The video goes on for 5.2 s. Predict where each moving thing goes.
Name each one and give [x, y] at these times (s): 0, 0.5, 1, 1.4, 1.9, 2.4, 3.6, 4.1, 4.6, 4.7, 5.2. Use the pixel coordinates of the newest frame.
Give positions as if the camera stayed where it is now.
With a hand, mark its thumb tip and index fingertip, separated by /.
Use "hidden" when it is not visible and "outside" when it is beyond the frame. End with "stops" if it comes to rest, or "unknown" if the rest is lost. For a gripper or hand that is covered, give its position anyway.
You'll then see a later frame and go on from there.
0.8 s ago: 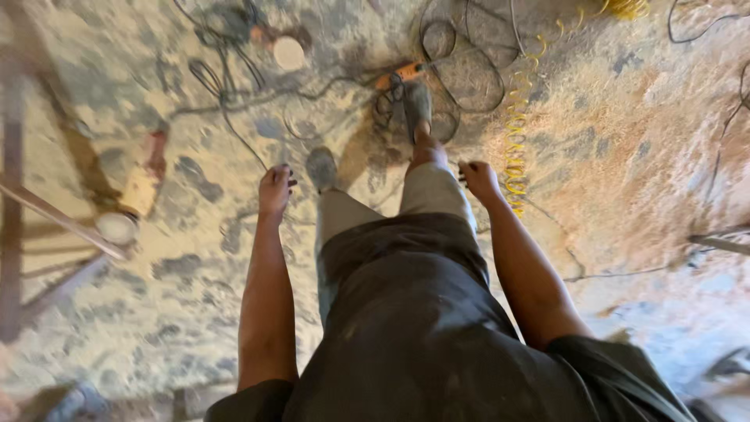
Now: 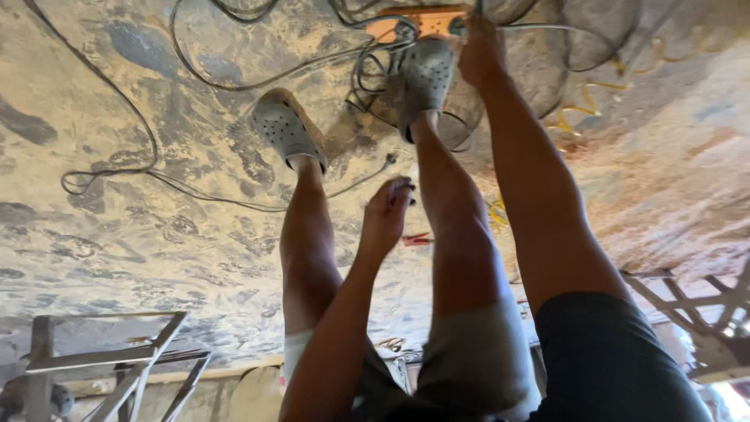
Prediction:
long looped dark power cord: [557, 35] [539, 37] [565, 10] outside stops
tangled black power cord: [373, 80] [373, 80] [373, 80] [373, 80] [358, 78] [312, 176] [406, 202] [387, 238] [388, 237] [372, 239] [271, 216]
left hand: [406, 192]/[408, 181] [414, 194]/[422, 185] [429, 182]/[437, 175] [424, 172]/[434, 163] [413, 168]/[426, 159] [326, 172]/[324, 159] [169, 324]/[178, 331] [368, 208]/[384, 206] [396, 242]/[400, 251] [379, 234]/[380, 249] [266, 221]/[273, 222]
right hand: [464, 49]/[466, 31] [464, 52]/[467, 47] [518, 31]/[532, 16] [387, 27]/outside [443, 9]/[452, 12] [359, 212]/[361, 212] [543, 152]/[534, 158] [414, 287]/[414, 288] [445, 153]/[443, 150] [437, 152]/[436, 150] [354, 80]/[348, 80]

